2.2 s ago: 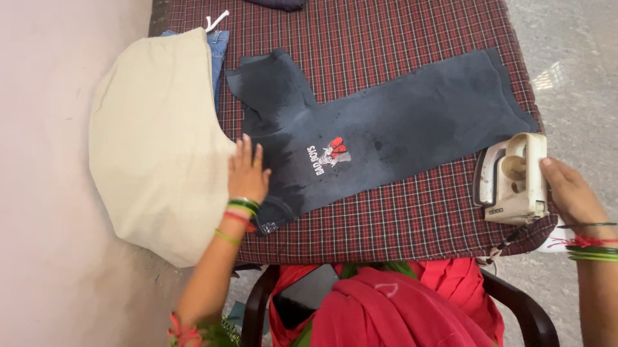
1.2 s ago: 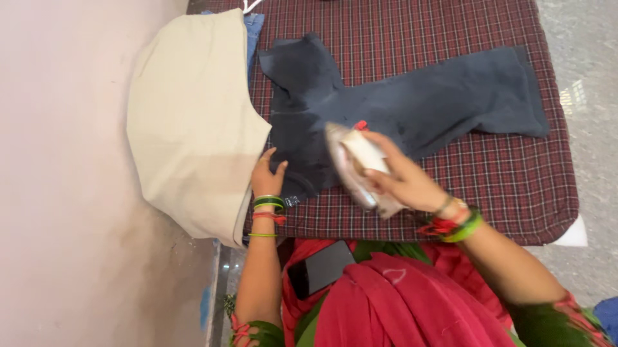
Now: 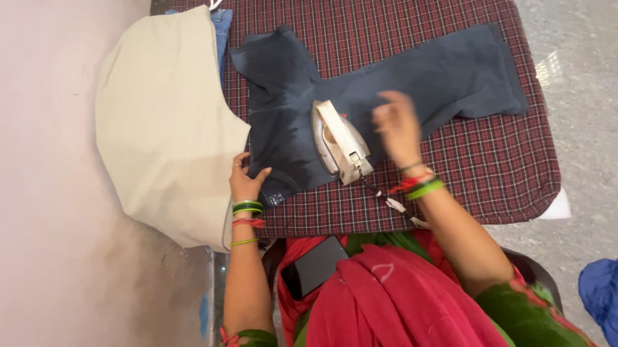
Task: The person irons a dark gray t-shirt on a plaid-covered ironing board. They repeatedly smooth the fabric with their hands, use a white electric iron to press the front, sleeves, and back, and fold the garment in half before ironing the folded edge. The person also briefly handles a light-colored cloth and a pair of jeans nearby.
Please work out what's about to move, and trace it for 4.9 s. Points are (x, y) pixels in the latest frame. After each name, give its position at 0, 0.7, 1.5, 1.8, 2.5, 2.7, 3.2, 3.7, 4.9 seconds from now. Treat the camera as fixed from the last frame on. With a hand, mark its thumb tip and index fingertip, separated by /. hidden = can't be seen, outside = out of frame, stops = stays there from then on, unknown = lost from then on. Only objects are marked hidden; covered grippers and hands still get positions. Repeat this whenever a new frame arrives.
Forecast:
white electric iron: (339, 142) (339, 142) (339, 142) (339, 142) (339, 142) (339, 142) (355, 153) (364, 125) (402, 102)
dark gray t-shirt: (367, 104) (377, 108) (378, 108) (387, 111) (386, 118) (390, 111) (382, 110) (384, 109) (383, 115)
left hand: (269, 170)/(248, 155) (268, 186)/(256, 173) (313, 190)/(309, 176) (308, 187)/(308, 183) (314, 189)/(305, 182) (305, 188)/(304, 181) (306, 188)/(303, 185) (311, 177)/(304, 181) (320, 188)/(290, 149)
right hand: (388, 114)/(392, 98) (492, 96)/(519, 63) (404, 116)/(411, 93) (467, 68)/(474, 49) (462, 46)/(482, 24) (376, 104)/(375, 86) (354, 151)/(354, 117) (359, 114)/(361, 90) (402, 86)/(406, 53)

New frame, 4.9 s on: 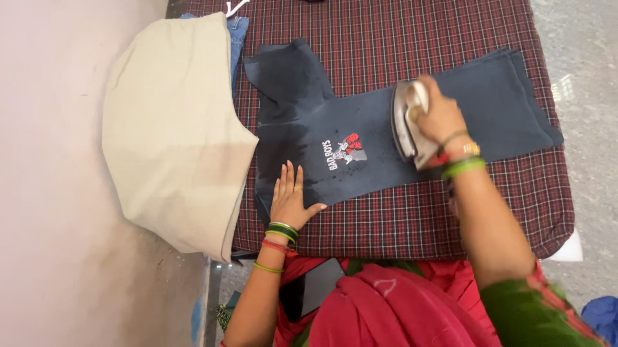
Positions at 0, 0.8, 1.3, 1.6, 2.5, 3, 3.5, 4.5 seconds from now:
white electric iron: (413, 125) (444, 115) (458, 147) (457, 112) (486, 88) (500, 139) (513, 106) (496, 152)
right hand: (414, 110)/(420, 77) (449, 102)/(465, 64) (464, 134)/(483, 96) (467, 99)/(483, 63) (494, 77)/(519, 37) (511, 129)/(529, 89) (521, 94)/(550, 57) (502, 138)/(528, 101)

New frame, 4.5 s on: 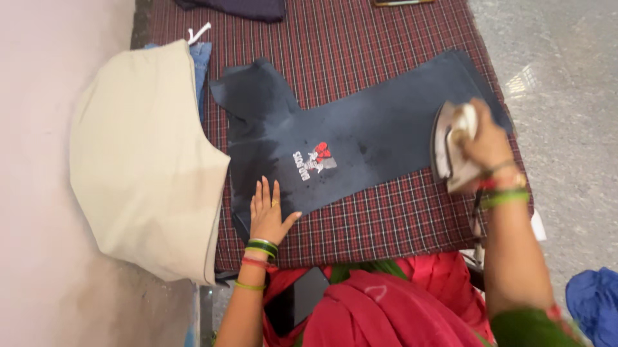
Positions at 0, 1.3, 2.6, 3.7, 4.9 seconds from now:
white electric iron: (454, 146) (350, 145) (278, 211) (252, 188) (298, 185)
left hand: (300, 213)/(273, 181) (298, 214)/(270, 181) (238, 200)/(229, 197) (241, 199)/(233, 195) (250, 195)/(239, 180)
right hand: (456, 133)/(474, 96) (349, 134)/(348, 101) (270, 212)/(254, 175) (244, 185)/(234, 156) (289, 178)/(283, 147)

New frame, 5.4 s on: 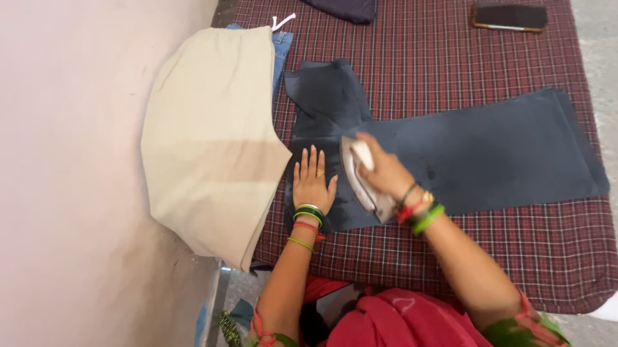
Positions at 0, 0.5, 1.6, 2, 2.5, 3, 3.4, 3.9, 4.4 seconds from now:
white electric iron: (363, 178) (383, 205) (393, 195) (389, 200) (369, 179) (343, 135) (339, 139) (317, 91) (349, 144)
left hand: (336, 177)/(321, 150) (347, 130)/(339, 109) (375, 77)/(355, 47) (333, 81)/(321, 58) (306, 97)/(295, 98) (305, 118)/(289, 94) (332, 159)/(308, 135) (332, 157)/(313, 132) (329, 158)/(305, 133)
right hand: (358, 166)/(361, 132) (376, 197)/(379, 161) (385, 204)/(386, 164) (382, 206)/(383, 166) (364, 176)/(358, 141) (335, 123)/(347, 99) (337, 126)/(341, 109) (321, 77)/(324, 69) (342, 129)/(348, 116)

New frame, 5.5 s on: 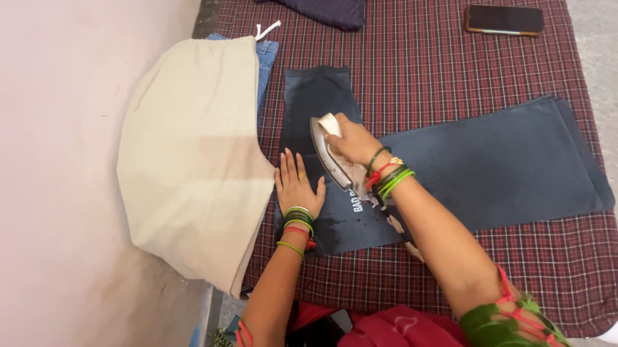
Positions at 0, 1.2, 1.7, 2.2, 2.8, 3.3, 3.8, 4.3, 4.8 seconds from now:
white electric iron: (335, 152) (307, 130) (320, 129) (322, 99) (342, 112) (337, 93) (319, 106) (309, 97) (308, 86)
left hand: (322, 177)/(295, 153) (317, 180)/(293, 151) (318, 177)/(297, 151) (323, 180)/(319, 153) stops
right hand: (326, 134)/(335, 126) (306, 116)/(309, 102) (325, 117)/(324, 102) (327, 85)/(331, 77) (346, 101)/(350, 89) (340, 78)/(347, 69) (326, 95)/(327, 82) (314, 83)/(318, 74) (311, 76)/(316, 65)

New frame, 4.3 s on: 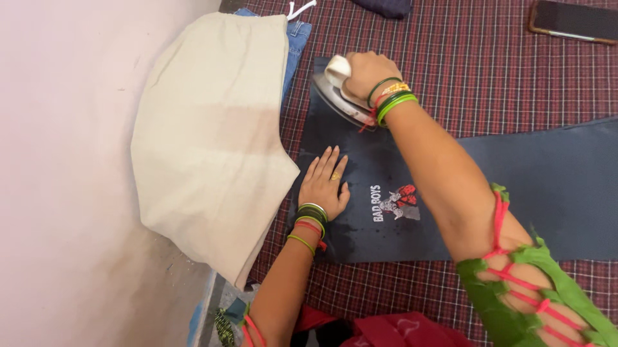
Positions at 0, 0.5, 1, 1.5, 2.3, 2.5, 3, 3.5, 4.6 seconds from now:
white electric iron: (340, 92) (340, 78) (370, 92) (405, 218) (458, 201) (516, 203) (517, 202) (518, 205) (489, 195)
left hand: (345, 185)/(344, 155) (343, 184)/(343, 155) (343, 184)/(342, 154) (341, 184)/(333, 149) (396, 208)/(371, 169) (348, 257)/(324, 216) (300, 310)/(269, 283) (318, 339)/(321, 316) (380, 247)/(365, 209)
right hand: (347, 77)/(353, 66) (344, 68)/(351, 56) (377, 82)/(383, 66) (400, 210)/(409, 193) (471, 189)/(487, 177) (520, 188)/(545, 175) (531, 192)/(551, 179) (536, 195)/(553, 182) (495, 186)/(515, 168)

